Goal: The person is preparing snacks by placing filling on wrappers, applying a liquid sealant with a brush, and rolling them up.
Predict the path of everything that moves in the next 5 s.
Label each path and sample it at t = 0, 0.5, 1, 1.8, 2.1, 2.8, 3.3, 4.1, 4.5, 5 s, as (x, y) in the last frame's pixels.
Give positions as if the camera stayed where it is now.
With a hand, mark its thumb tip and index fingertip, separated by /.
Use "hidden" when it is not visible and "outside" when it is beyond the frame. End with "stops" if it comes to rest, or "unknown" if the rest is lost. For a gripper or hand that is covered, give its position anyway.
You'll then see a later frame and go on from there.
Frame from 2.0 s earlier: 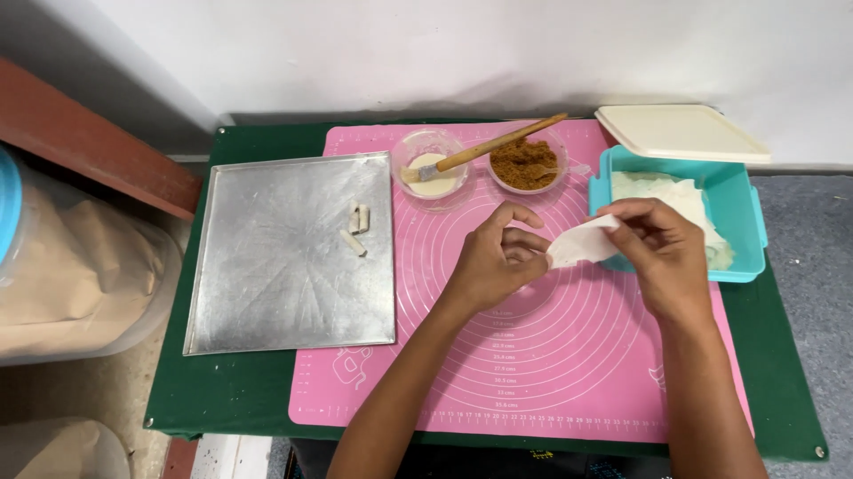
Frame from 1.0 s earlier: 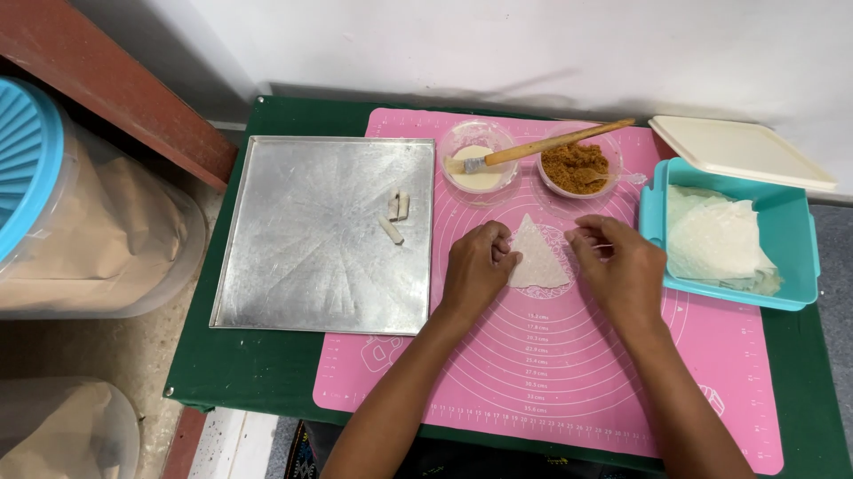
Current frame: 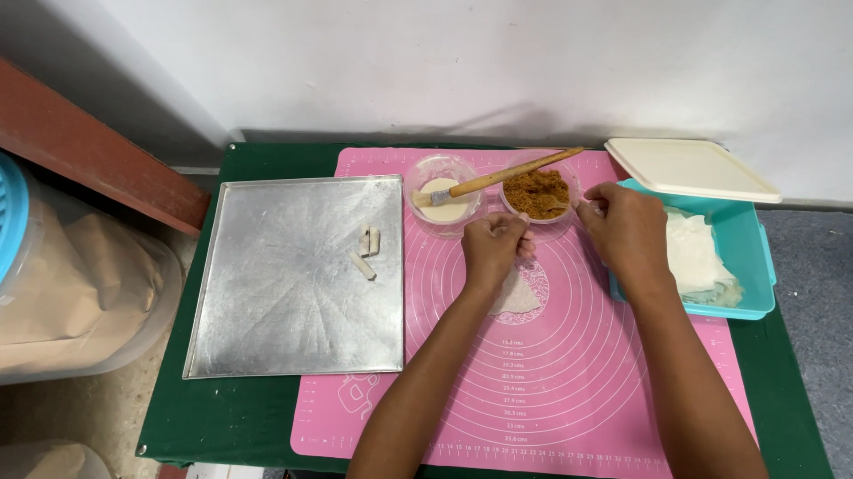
small clear plastic spoon: (574, 204) (559, 192) (567, 195) (561, 203) (558, 205) (559, 202) (563, 207) (524, 284) (522, 287) (515, 290)
left hand: (525, 219)/(526, 226) (523, 221)/(524, 223) (522, 221)/(521, 221) (520, 223)/(521, 222) (521, 223)/(523, 224) (519, 221)/(520, 223) (509, 228)/(510, 221) (499, 312)/(492, 280) stops
right hand: (577, 205)/(587, 200) (565, 195)/(575, 179) (585, 192)/(579, 206) (576, 196)/(565, 202) (575, 199)/(564, 205) (576, 194)/(567, 201) (591, 196)/(578, 209) (546, 276)/(536, 280) (544, 283)/(536, 285) (533, 291)/(528, 295)

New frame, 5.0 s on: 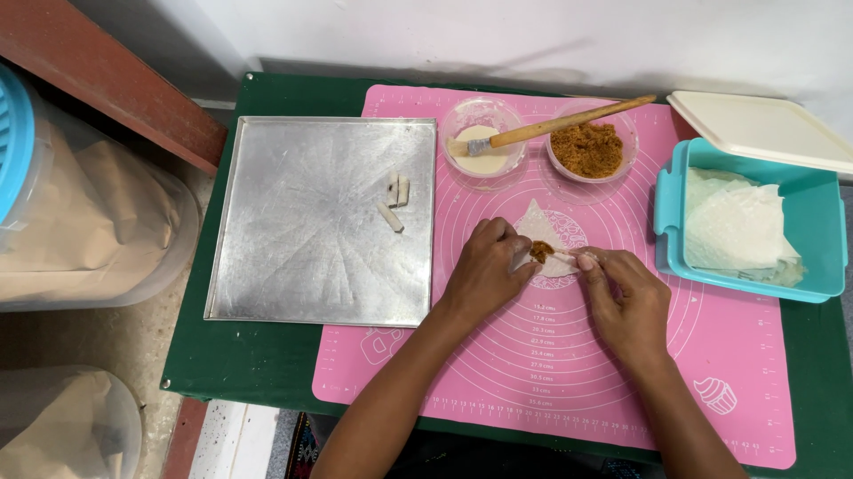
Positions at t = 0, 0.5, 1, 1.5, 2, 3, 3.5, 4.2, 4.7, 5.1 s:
small clear plastic spoon: (561, 254) (561, 253) (564, 252) (561, 251) (565, 246) (632, 176) (622, 169) hidden hidden hidden
wooden-handled pastry brush: (552, 125) (552, 125) (552, 125) (552, 125) (552, 125) (552, 125) (552, 125) (551, 124) (601, 139) (647, 155)
left hand: (533, 270)/(530, 248) (535, 261)/(530, 248) (516, 261)/(526, 243) (516, 256)/(524, 247) (516, 258)/(526, 245) (570, 181)/(575, 188) (576, 178)/(576, 182) (471, 183)/(486, 196) (467, 173)/(475, 184) (467, 170)/(473, 184)
right hand: (582, 256)/(575, 260) (582, 257)/(575, 261) (589, 254)/(582, 262) (581, 254)/(576, 258) (590, 250)/(578, 252) (652, 166)/(635, 182) (638, 172)/(630, 200) (578, 114)/(598, 108) (641, 117)/(627, 134) (695, 132)/(669, 155)

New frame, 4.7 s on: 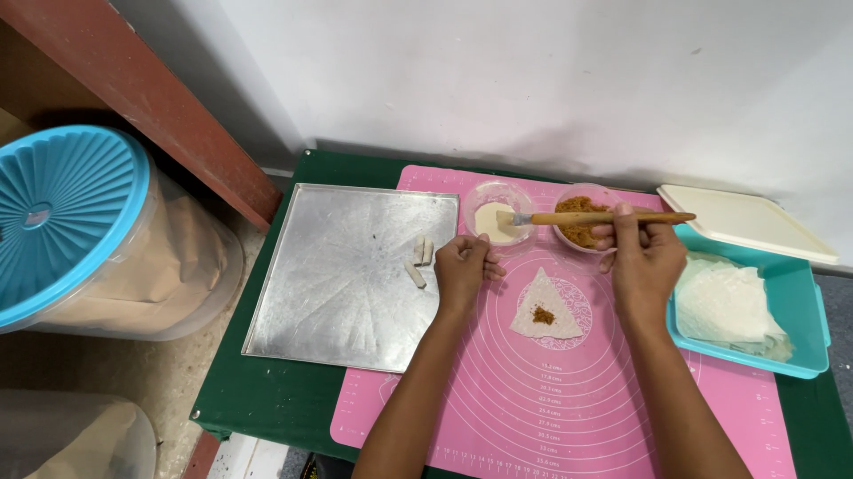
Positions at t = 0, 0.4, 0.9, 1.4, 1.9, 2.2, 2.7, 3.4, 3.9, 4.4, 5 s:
wooden-handled pastry brush: (594, 218) (632, 233) (657, 273) (641, 301) (638, 298) (642, 300) (640, 308) (645, 300) (632, 314) (644, 312) (641, 262)
left hand: (483, 239)/(489, 249) (483, 237)/(488, 248) (510, 280)/(518, 283) (529, 293)/(524, 288) (527, 293)/(524, 288) (528, 293)/(524, 289) (528, 294)/(522, 290) (527, 294)/(523, 290) (525, 293)/(523, 290) (529, 294)/(522, 289) (504, 255)/(512, 268)
right hand: (623, 203)/(614, 216) (666, 217)/(648, 234) (694, 267)/(673, 270) (672, 297)/(658, 298) (665, 298)/(657, 297) (672, 301)/(663, 298) (671, 309)/(661, 306) (676, 306)/(667, 301) (656, 317)/(655, 314) (673, 318)/(672, 313) (693, 274)/(672, 272)

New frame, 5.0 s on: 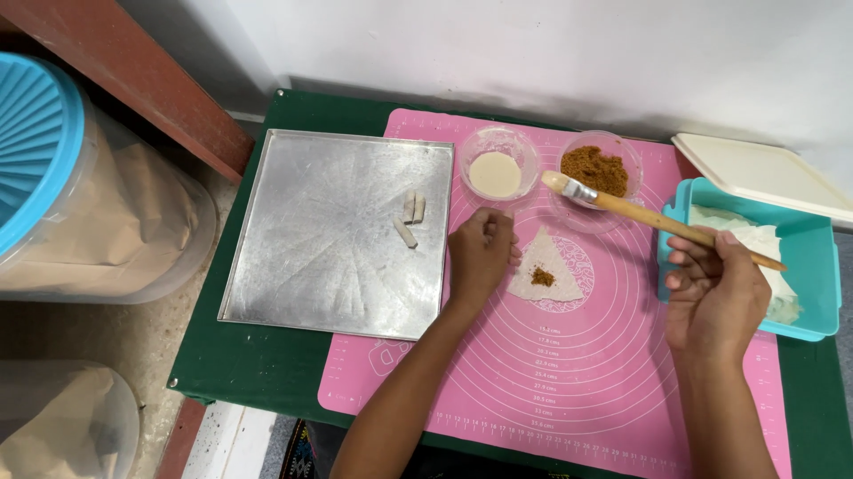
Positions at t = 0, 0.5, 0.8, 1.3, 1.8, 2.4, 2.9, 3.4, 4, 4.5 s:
wooden-handled pastry brush: (662, 222) (575, 164) (563, 165) stops
left hand: (508, 214)/(515, 228) (499, 224)/(480, 194) (499, 225)/(482, 192) (508, 237)/(524, 233) (523, 270)/(529, 263) (542, 287)/(538, 279) (542, 293)/(536, 280) (539, 291)/(530, 290) (541, 289)/(535, 283) (535, 292)/(532, 274)
right hand: (722, 236)/(696, 234) (616, 147)/(601, 162) (596, 155)/(586, 166) (537, 274)/(542, 269) (514, 293)/(524, 292) (558, 291)/(562, 295) (574, 292)/(592, 293) (568, 302)/(579, 290) (570, 301)/(581, 289) (567, 299)/(578, 280)

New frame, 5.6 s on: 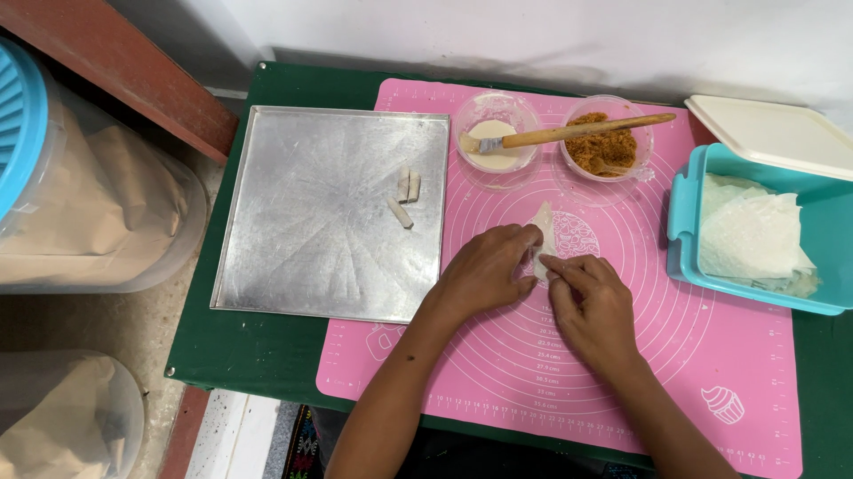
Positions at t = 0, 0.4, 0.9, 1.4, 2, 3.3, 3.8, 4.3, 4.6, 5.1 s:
left hand: (529, 287)/(532, 256) (529, 287)/(524, 274) (533, 281)/(527, 273) (533, 288)/(523, 284) (536, 272)/(524, 280) (538, 271)/(526, 275) (535, 267)/(529, 266) (538, 263)/(539, 259) (538, 258)/(538, 256) (539, 253)/(544, 243)
right hand: (553, 275)/(544, 264) (566, 269)/(554, 254) (560, 271)/(554, 255) (567, 279)/(550, 261) (570, 279)/(554, 269) (553, 266)/(566, 274) (557, 266)/(555, 258) (560, 257)/(567, 258) (558, 255)/(559, 244) (559, 254)/(559, 243)

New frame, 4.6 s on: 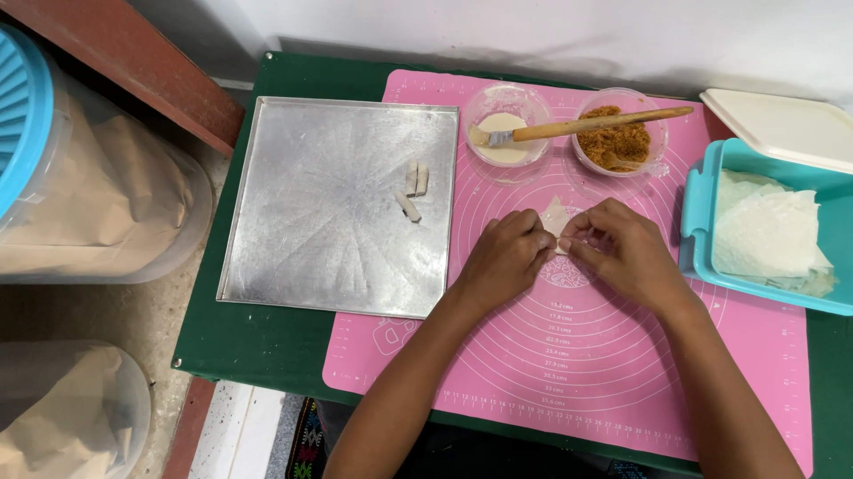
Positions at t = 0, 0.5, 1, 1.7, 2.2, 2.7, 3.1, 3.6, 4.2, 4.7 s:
left hand: (547, 254)/(547, 252) (548, 249)/(553, 239) (546, 246)/(548, 244) (550, 245)/(551, 241) (556, 243)/(555, 241) (554, 244)/(554, 235) (553, 242)/(554, 232) (553, 233)/(550, 227) (550, 234)/(549, 228) (549, 234)/(543, 230)
right hand: (568, 251)/(569, 239) (569, 250)/(569, 239) (569, 249)/(567, 237) (572, 246)/(568, 236) (570, 244)/(572, 235) (570, 238)/(571, 227) (571, 238)/(570, 228) (569, 239)/(567, 224) (569, 234)/(564, 222) (565, 237)/(570, 228)

